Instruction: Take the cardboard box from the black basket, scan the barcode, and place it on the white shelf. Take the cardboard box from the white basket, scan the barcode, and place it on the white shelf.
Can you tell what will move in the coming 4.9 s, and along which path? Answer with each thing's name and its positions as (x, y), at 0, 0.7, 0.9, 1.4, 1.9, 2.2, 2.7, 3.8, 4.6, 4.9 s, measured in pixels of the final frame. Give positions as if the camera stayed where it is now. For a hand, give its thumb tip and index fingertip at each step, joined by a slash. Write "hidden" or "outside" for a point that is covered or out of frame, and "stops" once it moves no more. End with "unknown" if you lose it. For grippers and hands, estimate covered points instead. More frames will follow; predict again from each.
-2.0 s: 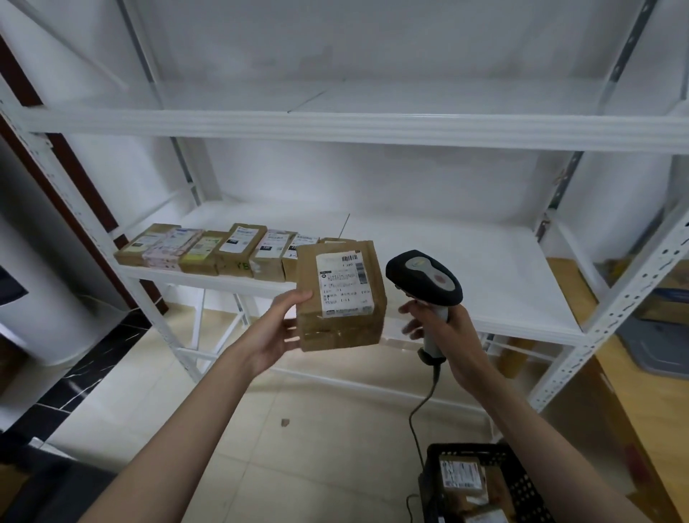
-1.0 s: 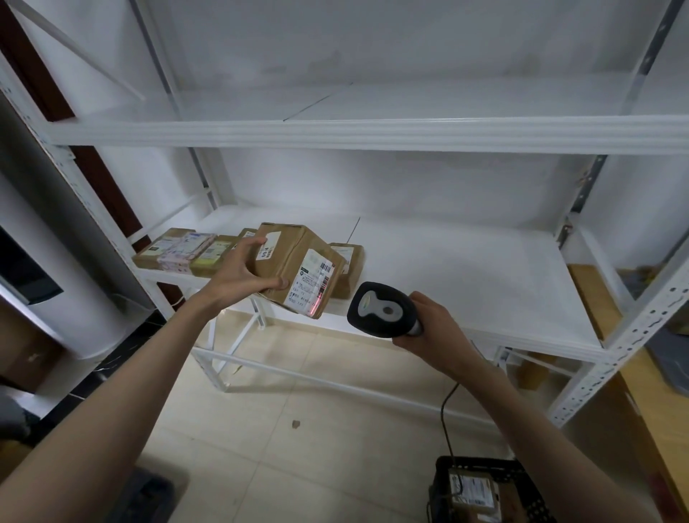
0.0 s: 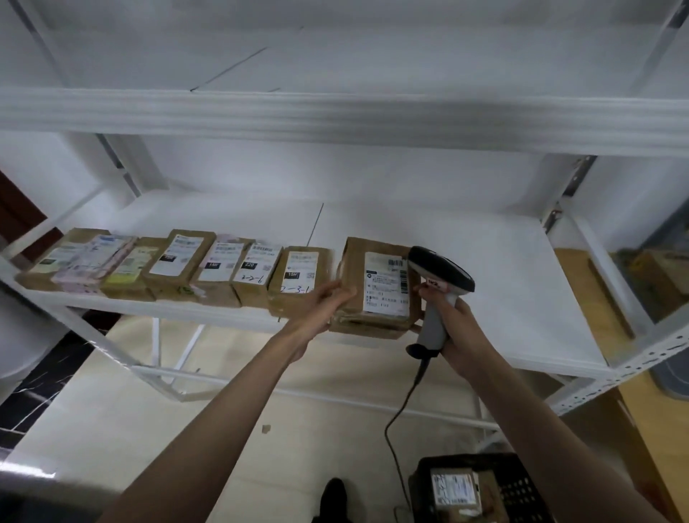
black and grey barcode scanner: (437, 289) (391, 266) (387, 264) (478, 316) outside outside outside outside outside outside
bulky cardboard box with white label: (377, 287) (352, 277) stops
left hand: (358, 289)/(347, 284) (341, 294)/(326, 272) (340, 293)/(324, 267) (435, 290)/(433, 275) (521, 499)/(521, 488) outside outside outside outside outside
right hand: (420, 290)/(416, 285) (376, 266)/(375, 261) (373, 266)/(371, 260) (456, 315)/(453, 313) outside outside outside outside outside outside

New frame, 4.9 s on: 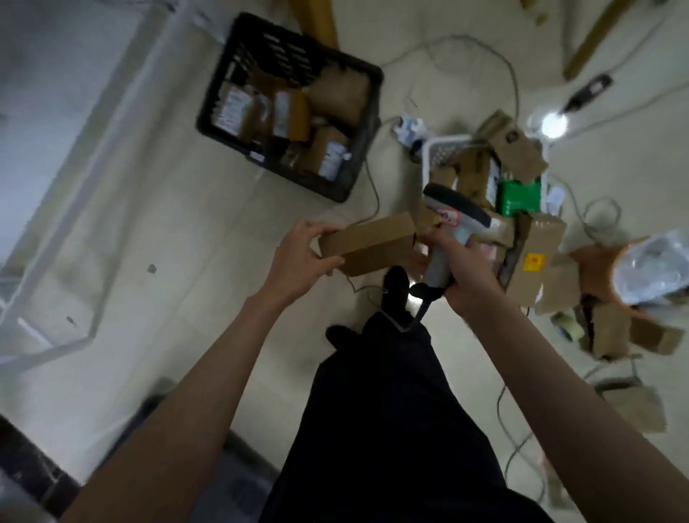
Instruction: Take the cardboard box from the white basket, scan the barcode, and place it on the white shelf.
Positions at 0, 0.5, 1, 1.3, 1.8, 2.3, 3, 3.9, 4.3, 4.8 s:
black and grey barcode scanner: (452, 226) (103, 314) hidden hidden hidden hidden hidden outside outside outside
flat cardboard box marked 3-1-17: (368, 244) (67, 356) outside hidden hidden hidden outside outside outside outside
left hand: (341, 262)/(345, 229) (31, 457)/outside unknown
right hand: (423, 235)/(425, 233) (57, 351)/(92, 322) unknown

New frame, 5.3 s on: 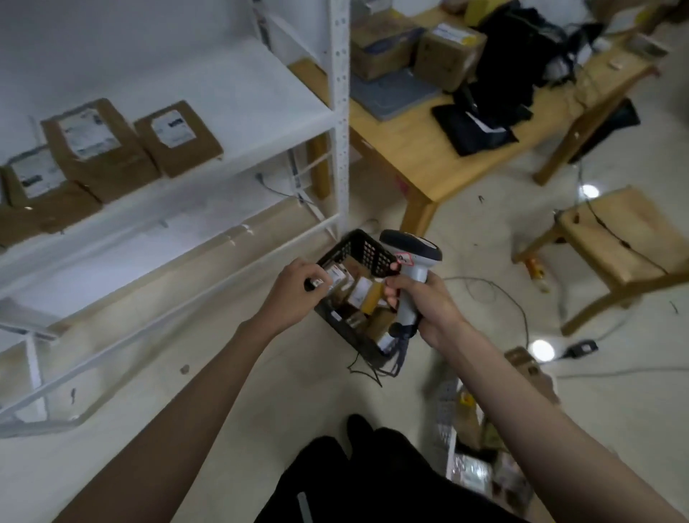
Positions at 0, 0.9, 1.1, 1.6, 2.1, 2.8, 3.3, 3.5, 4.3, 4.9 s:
black and grey barcode scanner: (410, 267) outside outside outside outside outside (547, 480) (460, 446) (258, 335) (215, 325)
long cardboard box with yellow sticker: hidden (559, 486) (559, 486) (559, 486) (563, 488) (574, 500) (473, 449) (379, 450) (93, 466) (38, 486)
left hand: (326, 286)/(331, 286) (456, 518)/outside (514, 520)/outside (564, 491)/(563, 482) (561, 479)/(561, 447) (575, 466)/(549, 452) (430, 418)/(424, 424) (326, 451)/(318, 436) outside outside
right hand: (387, 285)/(392, 273) outside outside outside outside outside (520, 487)/(530, 477) (438, 466)/(443, 453) (243, 375)/(239, 354) (206, 375)/(195, 360)

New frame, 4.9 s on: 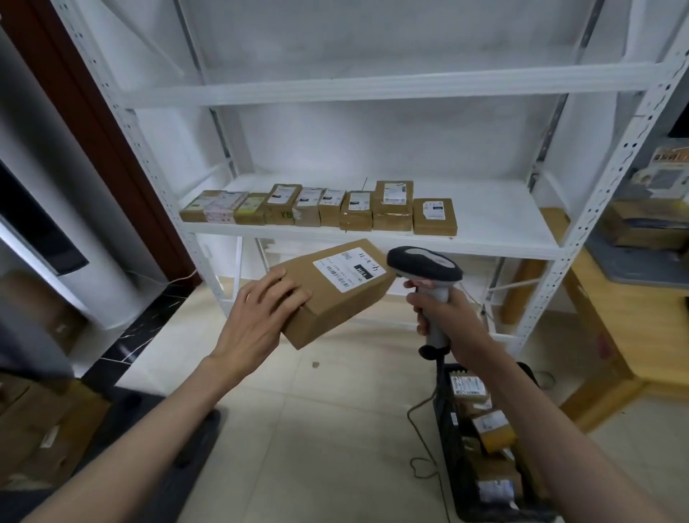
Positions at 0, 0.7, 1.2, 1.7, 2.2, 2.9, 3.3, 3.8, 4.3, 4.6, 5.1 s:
black and grey barcode scanner: (427, 280) (347, 301) (380, 279) (435, 246) (486, 213) (498, 201) (494, 208) (514, 232) (573, 372) outside outside
long cardboard box with yellow sticker: (332, 289) (273, 298) (311, 282) (376, 256) (463, 202) (475, 198) (467, 202) stops
left hand: (269, 317)/(303, 284) (217, 293)/(250, 269) (254, 272)/(280, 253) (326, 264)/(350, 225) (441, 228)/(427, 189) (481, 223)/(461, 199) (475, 227)/(459, 210) (468, 245)/(460, 235) (505, 377)/(504, 368) (537, 496)/(538, 491) outside
right hand: (408, 298)/(407, 291) (360, 322)/(358, 302) (391, 301)/(383, 272) (439, 270)/(440, 250) (468, 219)/(474, 213) (483, 202)/(493, 200) (480, 210)/(488, 209) (497, 236)/(505, 233) (546, 372)/(552, 368) (603, 518)/(613, 515) outside

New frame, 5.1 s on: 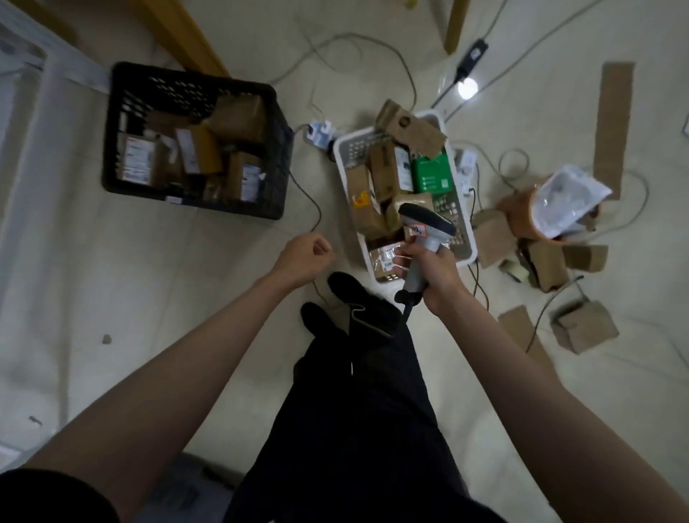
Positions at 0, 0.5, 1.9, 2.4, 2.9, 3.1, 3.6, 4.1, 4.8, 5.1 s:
black and grey barcode scanner: (424, 238) (429, 242) outside hidden hidden hidden hidden hidden hidden outside
cardboard box marked 4-3-8: (365, 202) (370, 199) outside outside outside outside outside outside outside outside
left hand: (331, 255)/(329, 255) (385, 219)/(373, 219) outside outside outside outside outside outside outside outside
right hand: (402, 253)/(407, 245) (415, 249)/(417, 244) outside unknown

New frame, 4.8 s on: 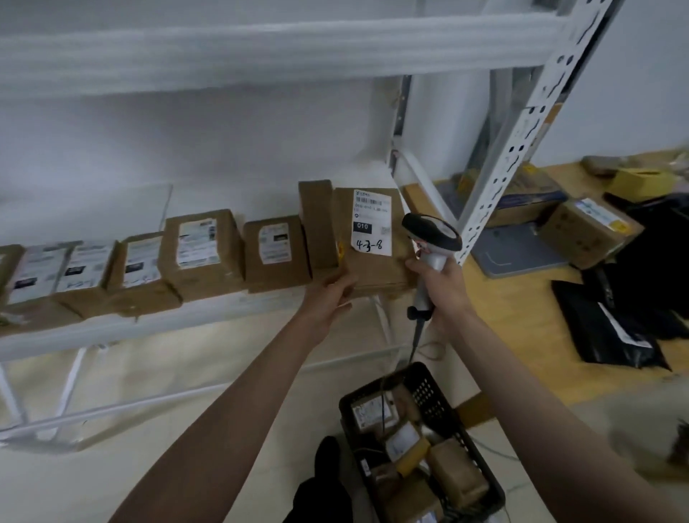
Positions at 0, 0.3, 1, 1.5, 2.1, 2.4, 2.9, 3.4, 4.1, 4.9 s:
black and grey barcode scanner: (432, 250) (431, 238) (400, 231) (428, 336) outside outside outside outside outside outside
cardboard box marked 4-3-8: (372, 239) (388, 247) (367, 239) (365, 235) (365, 235) (365, 235) hidden hidden hidden hidden
left hand: (359, 279)/(355, 277) (373, 254)/(371, 264) (355, 264)/(356, 274) (349, 358)/(356, 366) outside outside outside outside outside outside
right hand: (409, 260)/(418, 247) (412, 248)/(420, 240) (383, 241)/(389, 237) (407, 350)/(412, 338) outside outside outside outside outside outside

